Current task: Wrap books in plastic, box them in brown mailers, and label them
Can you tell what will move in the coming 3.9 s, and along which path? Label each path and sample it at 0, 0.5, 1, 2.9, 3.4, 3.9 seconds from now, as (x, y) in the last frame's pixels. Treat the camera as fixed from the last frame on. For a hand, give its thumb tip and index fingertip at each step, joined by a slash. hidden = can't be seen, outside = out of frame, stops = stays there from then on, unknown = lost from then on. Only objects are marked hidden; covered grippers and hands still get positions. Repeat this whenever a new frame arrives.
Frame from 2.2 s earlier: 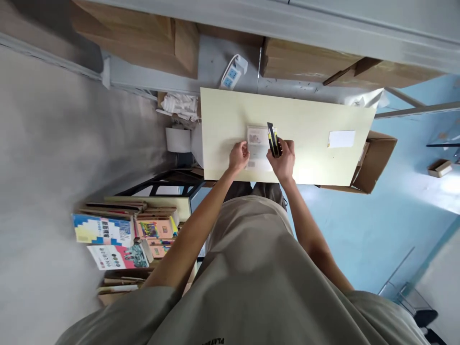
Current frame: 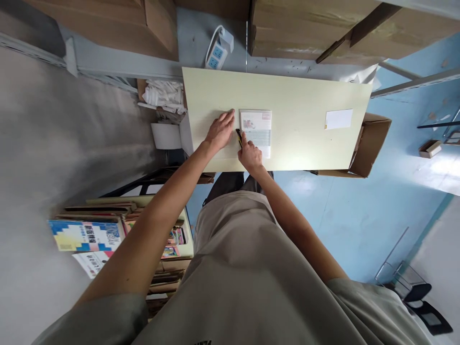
yellow and black utility knife: (240, 139) (241, 155) (245, 169) outside stops
plastic-wrapped book: (256, 133) (256, 133) (256, 133) (257, 134) (290, 136) (341, 113)
left hand: (240, 129)/(241, 116) (242, 129)/(240, 113) (239, 132)/(237, 113) (248, 147)/(246, 139) unknown
right hand: (243, 150)/(242, 129) (246, 166)/(243, 150) (250, 178)/(246, 162) (268, 136)/(266, 133) (285, 135)/(289, 136) (361, 121)/(325, 113)

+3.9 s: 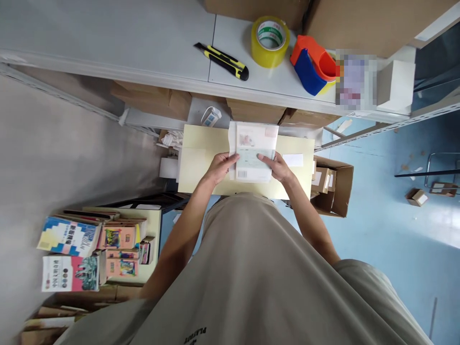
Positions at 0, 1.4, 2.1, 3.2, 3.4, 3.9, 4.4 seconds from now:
plastic-wrapped book: (254, 151) (240, 164) (241, 158) (197, 150) stops
left hand: (240, 156)/(242, 160) (226, 160)/(226, 160) (239, 166)/(239, 158) (190, 154)/(190, 146) (192, 152)/(192, 145) (204, 170)/(207, 161) (154, 272)/(160, 253)
right hand: (259, 155)/(253, 152) (258, 158)/(255, 169) (244, 159)/(241, 159) (203, 152)/(207, 151) (209, 152)/(213, 153) (230, 181)/(235, 177) (198, 233)/(203, 221)

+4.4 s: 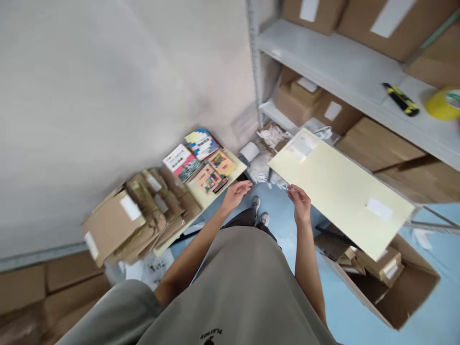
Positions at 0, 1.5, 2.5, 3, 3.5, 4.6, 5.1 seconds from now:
brown cardboard mailer box: (114, 226) outside (402, 227) outside (377, 165) (371, 169) (368, 165)
left hand: (252, 188)/(251, 183) (10, 260)/(30, 248) (331, 190)/(323, 175) (413, 205)/(400, 192) (335, 163)/(333, 157) (326, 160)/(322, 163) (333, 165)/(327, 160)
right hand: (291, 188)/(290, 186) (138, 211)/(154, 203) (397, 255)/(391, 244) (459, 313)/(440, 302) (359, 202)/(364, 204) (373, 190)/(357, 191) (367, 184)/(361, 189)

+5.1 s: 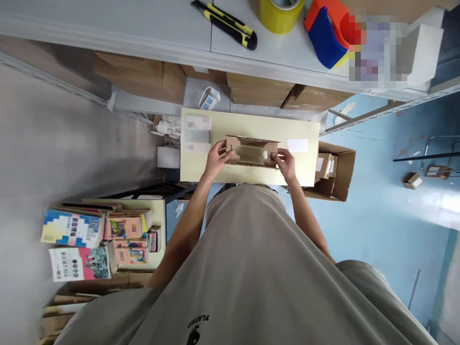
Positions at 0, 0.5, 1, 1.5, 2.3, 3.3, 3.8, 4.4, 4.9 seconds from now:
brown cardboard mailer box: (252, 152) (250, 152) (250, 155) (251, 153) (251, 144) (244, 148) (238, 179) (248, 173) (260, 151)
left hand: (235, 151)/(229, 142) (230, 162)/(231, 150) (230, 153)/(232, 143) (232, 149)/(230, 145) (230, 138)/(229, 134) (224, 141)/(222, 142) (217, 174)/(217, 170) (225, 167)/(224, 161) (241, 145)/(237, 144)
right hand: (272, 153)/(274, 152) (271, 158)/(270, 155) (269, 154)/(270, 146) (271, 152)/(270, 150) (274, 143)/(272, 139) (264, 145)/(262, 141) (257, 180)/(256, 172) (271, 177)/(270, 167) (282, 149)/(278, 144)

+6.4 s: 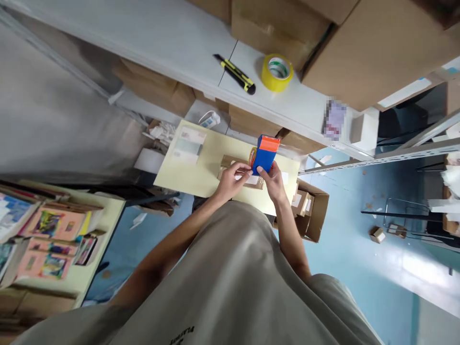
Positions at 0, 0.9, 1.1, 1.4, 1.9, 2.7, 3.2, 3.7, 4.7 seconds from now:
brown cardboard mailer box: (241, 173) (241, 173) (241, 173) (241, 173) (241, 173) (249, 175) (254, 180) (239, 178) (238, 179)
orange and blue tape dispenser: (264, 155) (234, 185) (234, 184) (249, 182) (252, 169) (262, 176) (272, 179) (293, 183) (275, 189)
left hand: (253, 171)/(250, 170) (219, 170)/(221, 174) (223, 173)/(223, 177) (217, 168)/(216, 173) (220, 162)/(219, 168) (246, 192)/(244, 159) (241, 187)/(246, 166) (234, 189)/(232, 166) (228, 194)/(230, 165)
right hand: (258, 167)/(260, 162) (231, 197)/(241, 188) (227, 191)/(242, 189) (238, 185)/(257, 187) (241, 171)/(260, 174) (253, 179)/(268, 182) (264, 183)/(275, 185) (287, 185)/(297, 184) (273, 192)/(277, 191)

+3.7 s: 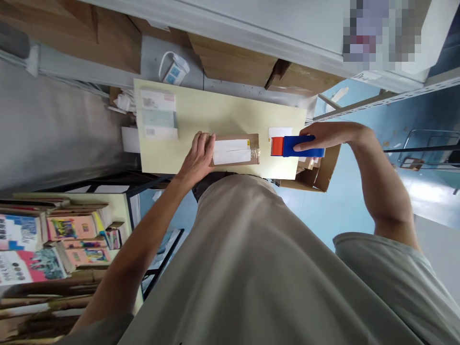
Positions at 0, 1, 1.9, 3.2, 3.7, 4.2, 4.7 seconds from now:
brown cardboard mailer box: (230, 150) (230, 150) (233, 157) (229, 139) (230, 134) (227, 130) (222, 127)
orange and blue tape dispenser: (298, 147) (276, 154) outside outside stops
left hand: (227, 165)/(217, 136) (222, 170)/(215, 135) (286, 110)/(300, 45) (208, 161)/(209, 155) (189, 125)/(200, 130) (195, 128)/(195, 134) (173, 123)/(176, 127)
right hand: (291, 152)/(302, 145) (274, 158)/(279, 155) (312, 12)/outside (254, 159)/(251, 154) (265, 131)/(256, 131) (259, 132)/(252, 142) (247, 131)/(251, 122)

